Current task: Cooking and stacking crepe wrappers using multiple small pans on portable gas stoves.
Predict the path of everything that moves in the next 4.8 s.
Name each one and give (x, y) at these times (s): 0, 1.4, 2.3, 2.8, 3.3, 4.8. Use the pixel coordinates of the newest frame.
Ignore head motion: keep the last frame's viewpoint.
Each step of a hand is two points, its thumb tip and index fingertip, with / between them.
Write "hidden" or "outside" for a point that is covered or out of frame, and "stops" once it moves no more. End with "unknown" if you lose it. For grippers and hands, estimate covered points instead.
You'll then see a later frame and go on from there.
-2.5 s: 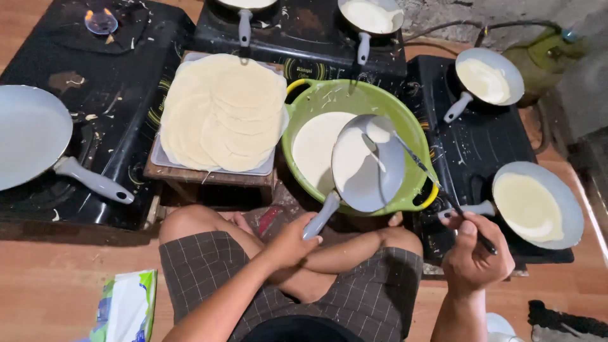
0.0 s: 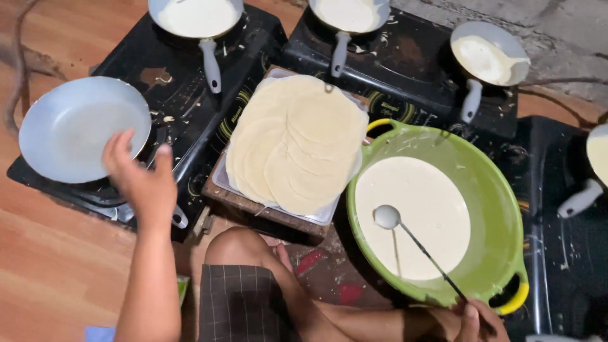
grey frying pan: (84, 129) (460, 249) (489, 252) (265, 90) (66, 145) hidden
metal ladle with black handle: (424, 251) (538, 318) outside (492, 310) (420, 285) (418, 288)
left hand: (162, 150)/(132, 132) (388, 307)/(384, 282) outside/(377, 316) (255, 222)/(248, 207) (125, 225)/(124, 221) (331, 273)/(328, 265)
right hand: (473, 307)/(465, 299) outside outside unknown

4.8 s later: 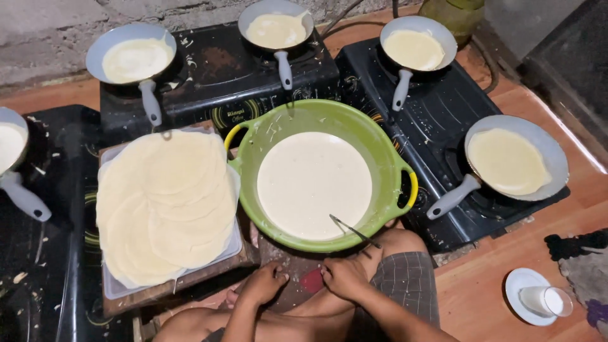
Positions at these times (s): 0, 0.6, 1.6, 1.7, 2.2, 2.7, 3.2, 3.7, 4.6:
left hand: (285, 275)/(281, 269) (286, 281)/(279, 275) (283, 280)/(282, 261) (284, 279)/(281, 261) (284, 282)/(279, 283) (283, 284)/(278, 274) (284, 282)/(281, 265) (284, 283)/(277, 287) (281, 282)/(274, 277)

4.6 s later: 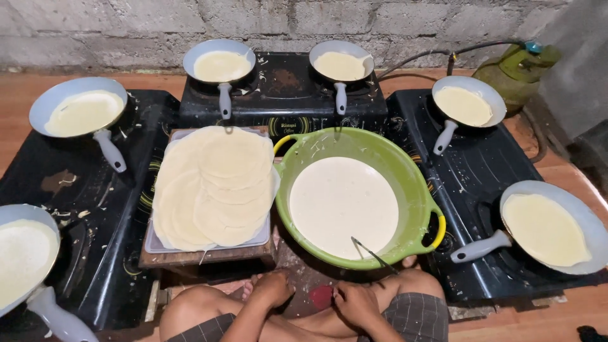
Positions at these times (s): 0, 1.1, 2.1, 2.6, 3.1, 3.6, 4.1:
left hand: (294, 285)/(288, 280) (294, 290)/(289, 286) (270, 289)/(260, 278) (271, 296)/(262, 279) (265, 291)/(262, 289) (282, 276)/(270, 277) (282, 273)/(257, 280)

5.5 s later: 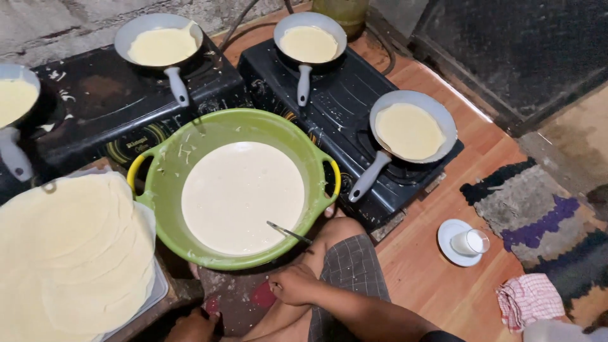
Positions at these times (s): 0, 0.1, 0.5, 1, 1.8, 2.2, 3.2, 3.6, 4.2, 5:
left hand: (218, 310)/(200, 314) (217, 311)/(200, 314) (210, 309)/(198, 316) (208, 310)/(191, 322) (205, 328)/(195, 321) (200, 331)/(196, 331) (218, 304)/(212, 310) (222, 309)/(212, 304) (228, 305)/(220, 299) (229, 303)/(222, 307)

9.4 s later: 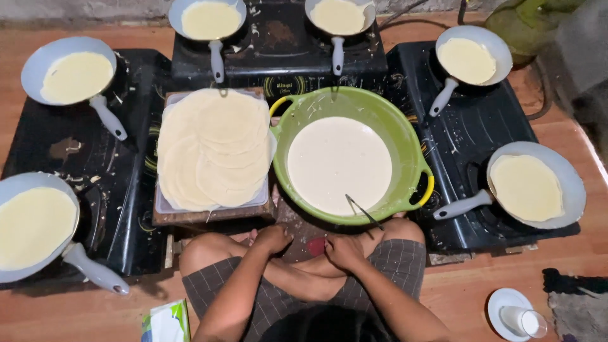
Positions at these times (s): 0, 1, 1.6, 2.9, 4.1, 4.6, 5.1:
grey frying pan with browned center: (536, 185) (536, 185) (536, 185) (188, 70) (547, 162) (542, 173) (542, 173)
small grey frying pan: (473, 57) (473, 57) (473, 57) (473, 57) (473, 57) (473, 57) (461, 43)
left hand: (291, 235)/(286, 234) (292, 239)/(288, 236) (294, 233)/(290, 232) (236, 249)/(232, 245) (243, 237)/(231, 238) unknown
right hand: (326, 245)/(328, 245) (330, 251)/(331, 251) (404, 236)/(400, 231) (260, 165)/(259, 140) (498, 229)/(499, 220) (505, 225)/(520, 219) (451, 108)/(454, 108)

